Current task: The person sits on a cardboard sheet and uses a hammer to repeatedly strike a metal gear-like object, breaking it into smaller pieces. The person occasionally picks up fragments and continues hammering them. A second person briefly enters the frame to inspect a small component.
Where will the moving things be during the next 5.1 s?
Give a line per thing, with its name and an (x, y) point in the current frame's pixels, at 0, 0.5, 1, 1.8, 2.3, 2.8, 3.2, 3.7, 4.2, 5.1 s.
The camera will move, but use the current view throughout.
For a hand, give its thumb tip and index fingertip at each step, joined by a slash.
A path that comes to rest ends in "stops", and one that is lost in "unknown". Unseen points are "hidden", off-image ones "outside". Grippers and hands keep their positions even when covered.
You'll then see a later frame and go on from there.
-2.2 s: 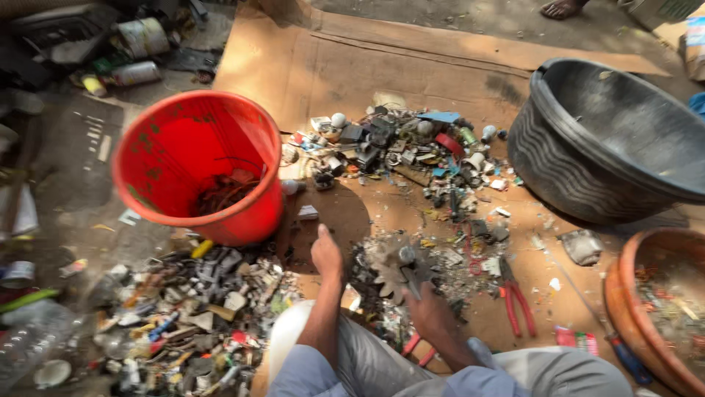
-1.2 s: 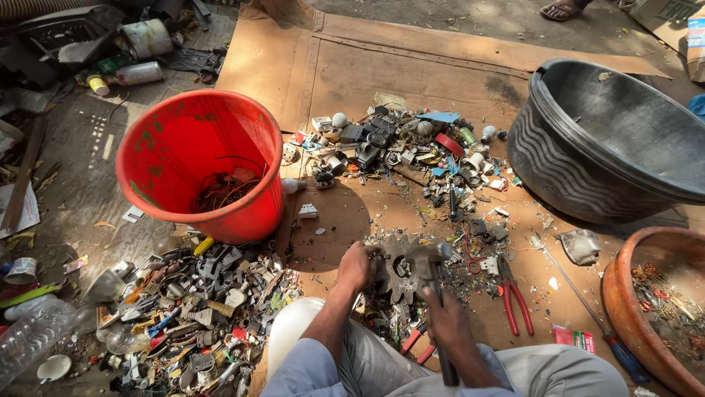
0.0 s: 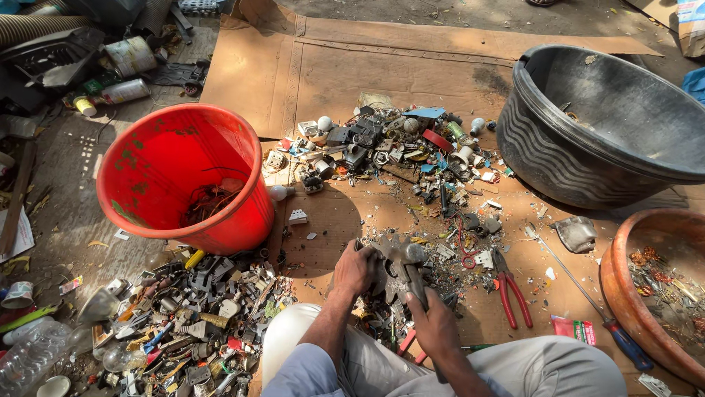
metal hammer: (418, 289) (403, 276) (419, 273) (417, 307) (417, 313) (417, 313) (414, 313) (411, 330) stops
small dark scrap component: (360, 246) (328, 246) (357, 249) (365, 250) (365, 259) (376, 253) (342, 257) (338, 275) (342, 266) (374, 321)
left hand: (374, 256)/(374, 252) (335, 229)/(328, 226) (362, 249)/(362, 241) (375, 250)/(372, 250) (358, 248)/(364, 242) (384, 258)/(381, 257) (338, 240)/(341, 243) (337, 268)/(334, 267) (333, 262)/(339, 261) (357, 297)/(372, 299)
right hand: (409, 296)/(416, 300) (396, 277)/(410, 281) (410, 280)/(414, 288) (415, 299)/(409, 311) (405, 308)/(412, 317) (405, 308)/(415, 314) (402, 309)/(419, 310) (372, 273)/(380, 263) (394, 273)/(386, 274) (385, 334)/(385, 321)

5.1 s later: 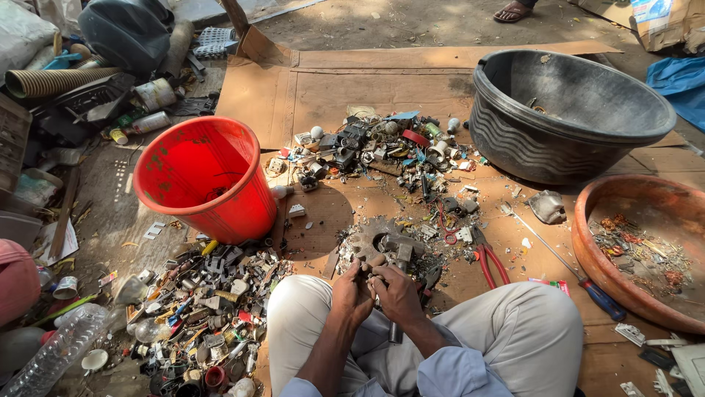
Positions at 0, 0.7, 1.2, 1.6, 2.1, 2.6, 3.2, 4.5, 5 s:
metal hammer: (399, 289) (399, 289) (399, 289) (402, 284) (407, 276) (392, 252) (391, 249) (408, 274) (403, 275)
small dark scrap component: (366, 273) (374, 272) (386, 271) (367, 244) (365, 243) (364, 242) (350, 244) (363, 240) (346, 249)
left hand: (353, 259)/(365, 259) (353, 261)/(366, 262) (378, 263)/(384, 266) (369, 239)/(366, 236) (368, 241)/(367, 238) (365, 241)/(361, 235) (345, 239)/(353, 242) (368, 245)/(366, 243) (339, 240)/(339, 241)
right hand: (373, 278)/(374, 270) (388, 271)/(381, 268) (389, 269)/(384, 261) (406, 268)/(412, 260) (402, 266)/(399, 274) (387, 261)/(397, 250) (384, 258)/(393, 246) (399, 276)/(417, 266) (376, 239)/(370, 238)

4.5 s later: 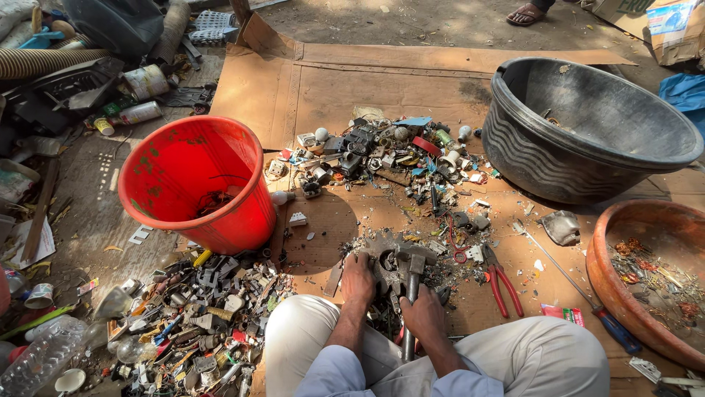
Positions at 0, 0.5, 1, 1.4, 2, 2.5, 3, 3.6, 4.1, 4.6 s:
small dark scrap component: (363, 256) (346, 265) (346, 263) (364, 267) hidden hidden hidden hidden hidden hidden
left hand: (369, 262)/(367, 259) (338, 255)/(338, 256) (331, 252)/(352, 249) (345, 254)/(373, 257) (315, 253)/(344, 249) (318, 252)/(331, 258) (313, 246)/(311, 249) (374, 254)/(374, 253) (305, 242)/(304, 241) (339, 264)/(336, 266)
right hand: (403, 298)/(421, 287) (379, 257)/(371, 255) (365, 257)/(365, 254) (402, 273)/(395, 268) (434, 283)/(412, 286) (639, 265)/(602, 256) (415, 291)/(422, 279) (404, 299)/(420, 283) stops

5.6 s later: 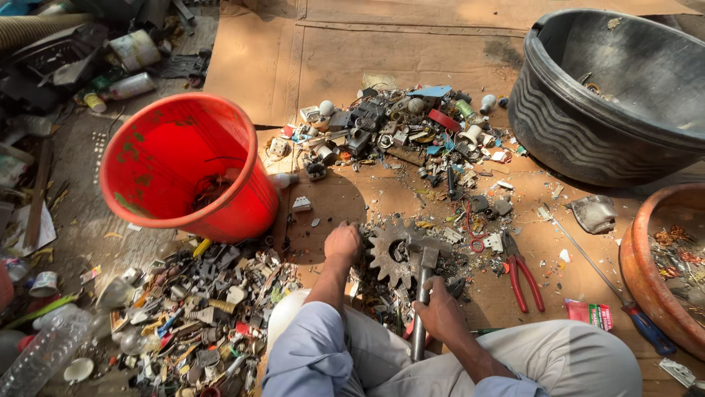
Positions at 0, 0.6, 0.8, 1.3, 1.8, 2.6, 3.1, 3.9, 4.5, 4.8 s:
metal hammer: (423, 293) (421, 291) (422, 294) (425, 293) (423, 291) (447, 290) (438, 287) (425, 297) stops
small grey electrical part: hidden hidden hidden hidden hidden hidden hidden hidden (500, 203) (433, 212)
left hand: (354, 228)/(357, 229) (321, 218)/(323, 218) (295, 228)/(297, 237) (344, 230)/(345, 236) (332, 229)/(333, 234) (397, 242)/(387, 255) (396, 247)/(395, 246) (299, 269)/(282, 257) (368, 245)/(363, 242) (382, 248)/(375, 241)
right hand: (415, 302)/(430, 285) (410, 299)/(424, 283) (409, 301)/(424, 284) (410, 298)/(425, 285) (412, 299)/(426, 277) (435, 289)/(438, 286) (427, 287)/(432, 285) (433, 271)/(456, 250) (489, 203)/(505, 208) (435, 216)/(433, 211)

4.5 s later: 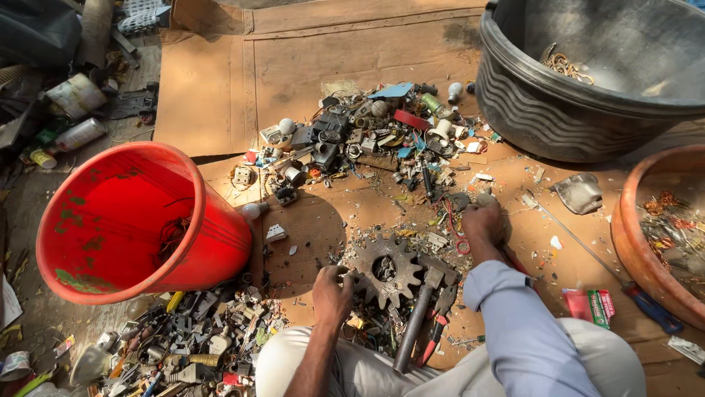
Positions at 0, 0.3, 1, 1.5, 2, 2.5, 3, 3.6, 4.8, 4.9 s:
metal hammer: (420, 309) (420, 309) (421, 316) (436, 301) (393, 298) (400, 291) (400, 298) (414, 296) (426, 324) (425, 324)
small grey electrical part: (483, 202) (410, 228) (360, 289) (362, 287) (355, 285) (353, 279) (354, 281) (353, 286) (362, 272) (361, 272)
left hand: (348, 274)/(344, 271) (361, 278)/(354, 270) (362, 296)/(359, 285) (363, 295)/(357, 285) (362, 292)/(353, 279) (360, 293)/(355, 281) (359, 290)/(352, 282) (354, 293)/(348, 283) (361, 282)/(368, 270) (355, 270)/(358, 260)
right hand: (471, 204)/(489, 207) (414, 232)/(411, 227) (419, 304)/(430, 299) (417, 311)/(424, 312) (388, 320)/(402, 305) (395, 317)/(405, 306) (393, 322)/(404, 301) (407, 305)/(408, 311) (419, 328)/(414, 333) (418, 328)/(414, 333)

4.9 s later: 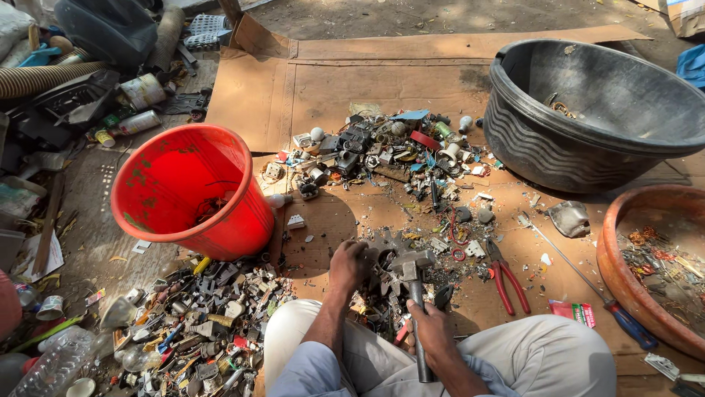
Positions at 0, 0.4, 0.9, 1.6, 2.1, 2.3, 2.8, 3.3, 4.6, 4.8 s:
metal hammer: (418, 302) (401, 290) (403, 281) (393, 284) (401, 294) (413, 279) (404, 283) (417, 295) (407, 308) (407, 308)
small grey electrical part: (366, 253) (332, 253) (322, 254) (333, 259) (331, 264) (333, 254) (338, 255) (365, 269) (371, 275) (375, 279)
left hand: (361, 250)/(364, 242) (320, 237)/(326, 246) (313, 242)/(316, 245) (326, 249)/(331, 247) (328, 248)/(332, 248) (330, 249)/(334, 250) (336, 249)/(340, 253) (367, 274)/(372, 268) (360, 267)/(375, 262) (365, 270)/(376, 264)
right hand: (411, 302)/(407, 308) (399, 307)/(408, 294) (398, 298)/(406, 288) (395, 297)/(408, 286) (408, 302)/(418, 288) (409, 297)/(422, 278) (405, 297)/(414, 285) (412, 299)/(415, 307) (446, 276)/(443, 267) (396, 292)/(401, 280)

